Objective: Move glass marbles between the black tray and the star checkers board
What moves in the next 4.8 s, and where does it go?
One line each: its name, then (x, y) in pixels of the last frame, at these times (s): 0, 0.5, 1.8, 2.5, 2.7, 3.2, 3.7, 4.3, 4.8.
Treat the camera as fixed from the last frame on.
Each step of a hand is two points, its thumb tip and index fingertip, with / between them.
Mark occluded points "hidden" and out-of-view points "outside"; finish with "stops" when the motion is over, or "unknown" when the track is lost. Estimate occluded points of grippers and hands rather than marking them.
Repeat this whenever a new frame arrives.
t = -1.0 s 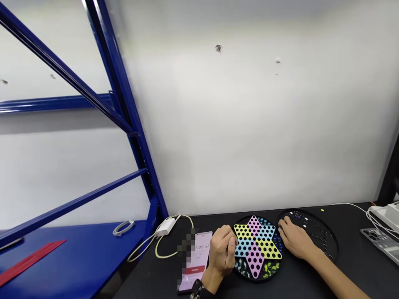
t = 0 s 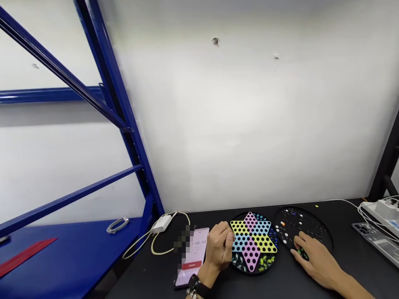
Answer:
round black tray lid with printed top: (303, 231) (303, 231) (303, 231) (303, 231) (303, 231) (303, 231) (303, 231) (303, 231) (287, 225)
handful of white and orange marbles: (281, 233) (281, 233) (281, 233) (281, 233) (281, 233) (282, 232) (255, 209) hidden hidden
right hand: (293, 250)/(298, 255) (294, 246)/(306, 265) (238, 191)/(239, 205) (235, 214)/(235, 218) (255, 208)/(252, 210) (282, 225)/(280, 228) (252, 210)/(251, 211) (270, 224)/(271, 223) (296, 235)/(298, 236)

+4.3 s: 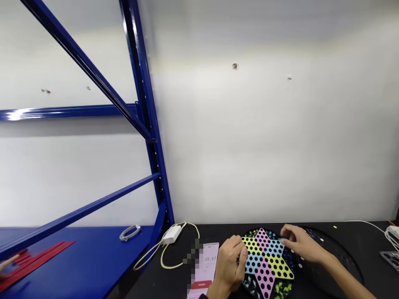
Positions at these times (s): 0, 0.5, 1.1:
round black tray lid with printed top: (327, 258) (306, 245) (267, 259)
left hand: (243, 247)/(244, 262) (246, 244)/(249, 254) (245, 251)/(240, 237)
right hand: (285, 243)/(286, 241) (317, 257)/(319, 259) (279, 231)/(275, 231)

